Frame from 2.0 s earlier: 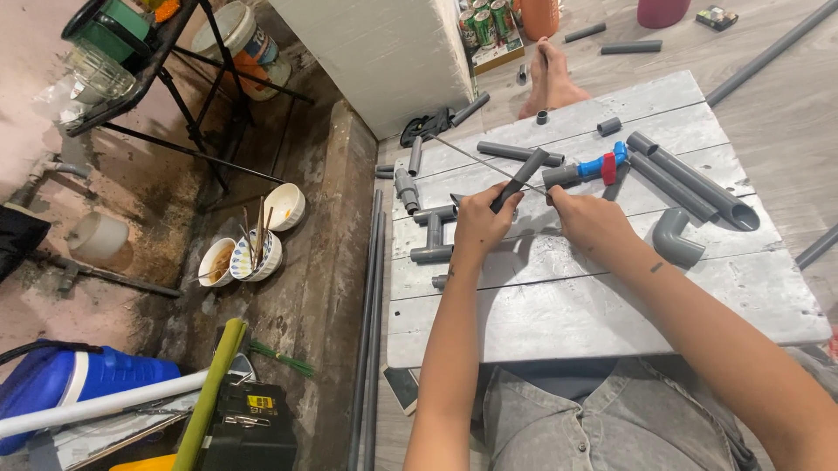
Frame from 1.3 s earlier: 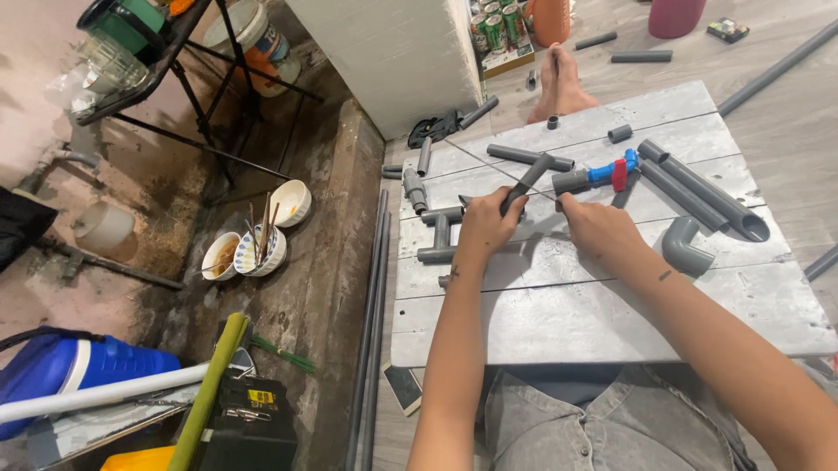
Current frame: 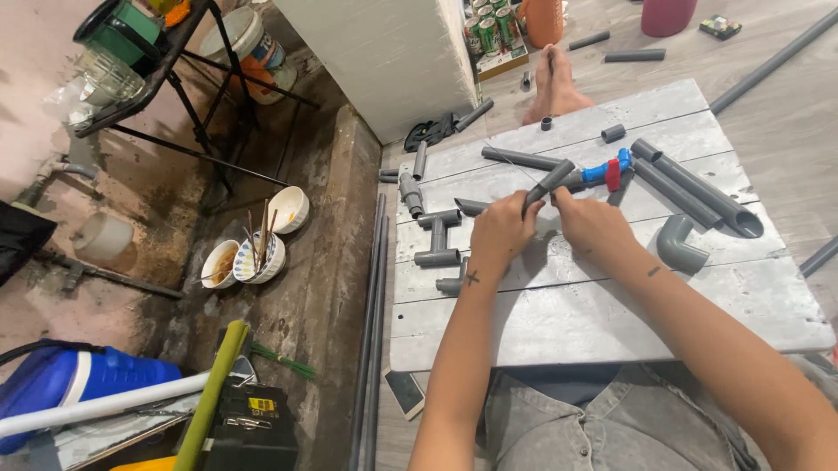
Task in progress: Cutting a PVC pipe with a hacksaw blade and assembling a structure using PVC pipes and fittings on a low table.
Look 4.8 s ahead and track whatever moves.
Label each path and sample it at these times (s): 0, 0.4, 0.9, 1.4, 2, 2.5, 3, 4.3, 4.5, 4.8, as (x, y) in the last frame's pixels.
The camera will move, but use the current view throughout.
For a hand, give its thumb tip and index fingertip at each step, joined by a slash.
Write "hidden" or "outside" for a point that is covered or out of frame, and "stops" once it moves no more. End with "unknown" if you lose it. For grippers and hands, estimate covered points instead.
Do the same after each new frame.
short gray PVC pipe: (545, 187) (525, 178) (518, 179) (512, 178) (521, 180) (531, 185) (514, 175) (510, 180) (507, 180) (497, 180)
hacksaw blade: (526, 173) (517, 179) (521, 177) (520, 179) (518, 176) (521, 176) (519, 175) (500, 176) (501, 177) (515, 180)
left hand: (537, 206)/(525, 204) (520, 193)/(508, 193) (517, 194)/(506, 192) (516, 195)/(505, 190) (523, 196)/(511, 188) (529, 201)/(516, 191) (521, 197)/(509, 186) (514, 190)/(499, 183) (507, 189)/(493, 183) (497, 189)/(486, 183)

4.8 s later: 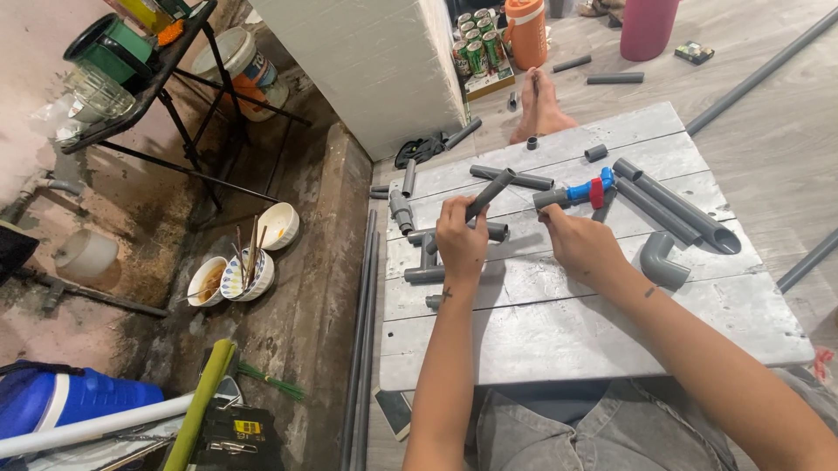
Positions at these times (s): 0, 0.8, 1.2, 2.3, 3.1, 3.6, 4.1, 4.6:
short gray PVC pipe: (487, 196) (539, 249) (539, 295) (528, 309) stops
hacksaw blade: (504, 196) (595, 253) (580, 297) (557, 296) (547, 288) stops
left hand: (487, 206)/(476, 200) (535, 272)/(536, 232) (541, 306)/(543, 279) (547, 305)/(541, 289) stops
right hand: (549, 219)/(547, 220) (636, 332)/(616, 323) (645, 374)/(625, 335) (623, 376)/(603, 321) (608, 362)/(591, 312) stops

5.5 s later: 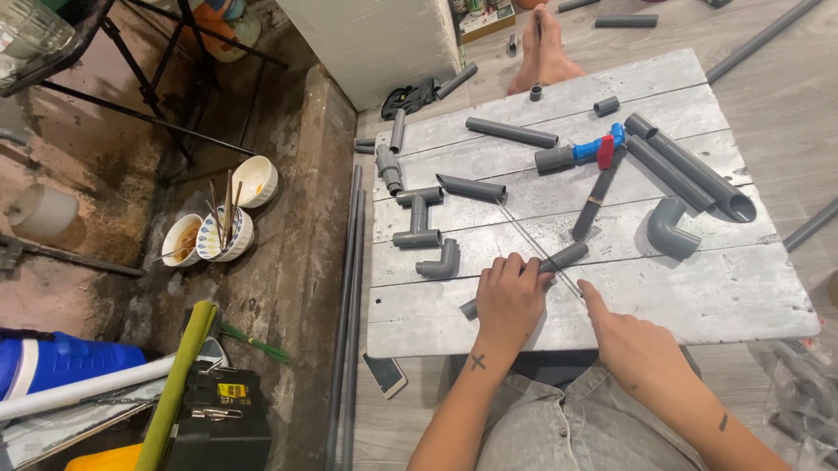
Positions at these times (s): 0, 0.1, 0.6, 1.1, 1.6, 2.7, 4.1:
hacksaw blade: (545, 256) (544, 257) (548, 258) (564, 251) (549, 258) (540, 239) (542, 243)
right hand: (606, 337)/(591, 282) (605, 338)/(591, 283) (599, 324)/(583, 281) (612, 311)/(587, 280) (600, 324)/(589, 280) (588, 326)/(577, 264) (598, 334)/(580, 271)

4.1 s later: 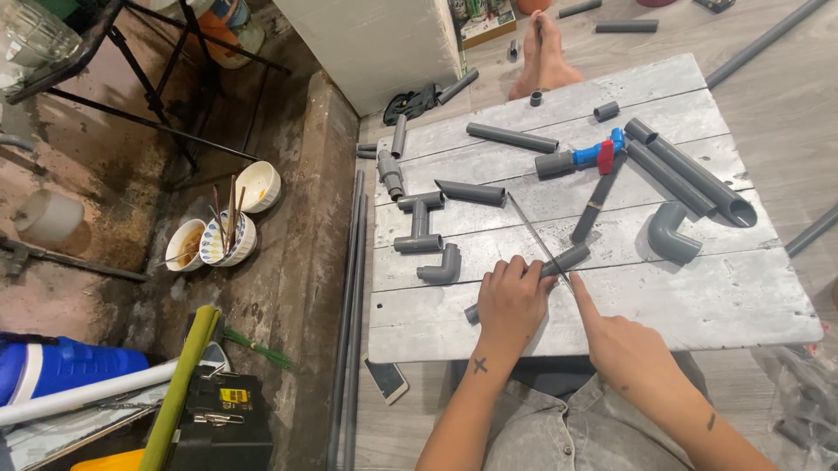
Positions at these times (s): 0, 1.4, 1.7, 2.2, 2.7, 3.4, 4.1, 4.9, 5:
hacksaw blade: (543, 246) (570, 283) (554, 259) (570, 281) (561, 270) (581, 277) (579, 270) (570, 263) (570, 264)
left hand: (547, 277)/(538, 270) (545, 276)/(536, 268) (547, 275)/(537, 266) (546, 276)/(538, 265) (547, 279)/(539, 266) (554, 269)/(542, 264) (552, 263)/(542, 254) (555, 268)/(549, 255) (557, 269)/(549, 255)
right hand: (599, 337)/(581, 273) (635, 385)/(612, 317) (613, 360)/(592, 287) (636, 386)/(615, 317) (594, 359)/(599, 308) (599, 341)/(597, 295) (608, 340)/(606, 287) (619, 368)/(610, 313) (619, 369)/(610, 314)

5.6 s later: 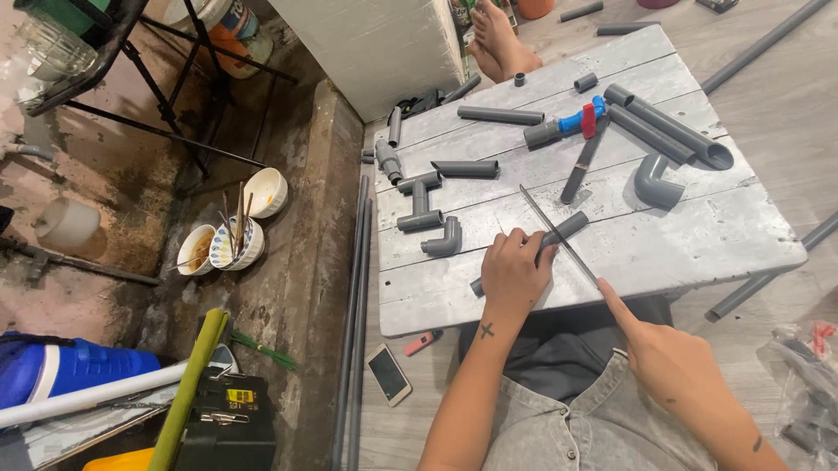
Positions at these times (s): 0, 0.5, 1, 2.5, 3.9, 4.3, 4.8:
hacksaw blade: (563, 239) (561, 236) (574, 251) (557, 222) (579, 249) (556, 216) (560, 220)
right hand: (631, 347)/(606, 281) (633, 335)/(601, 270) (648, 364)/(621, 293) (618, 325)/(598, 265) (644, 363)/(620, 295) (614, 316)/(594, 258) (615, 317)/(598, 263)

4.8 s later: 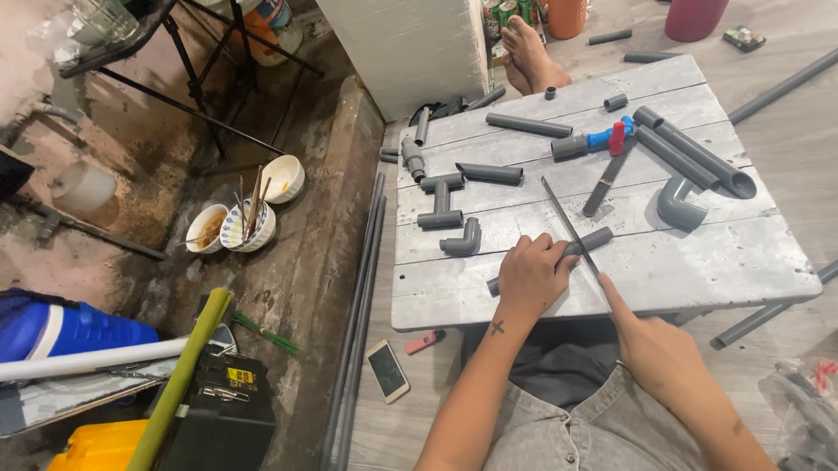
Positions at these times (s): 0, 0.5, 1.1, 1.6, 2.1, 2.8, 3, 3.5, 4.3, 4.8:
hacksaw blade: (575, 232) (588, 259) (587, 261) (589, 265) (582, 255) (582, 258) (570, 236) (579, 251) (584, 257) (576, 232)
right hand: (622, 330)/(609, 276) (636, 363)/(627, 306) (647, 373)/(627, 308) (646, 384)/(627, 316) (630, 361)/(617, 301) (630, 370)/(615, 302) (617, 334)/(600, 276) (628, 367)/(615, 305) (643, 387)/(624, 313) (624, 355)/(611, 285)

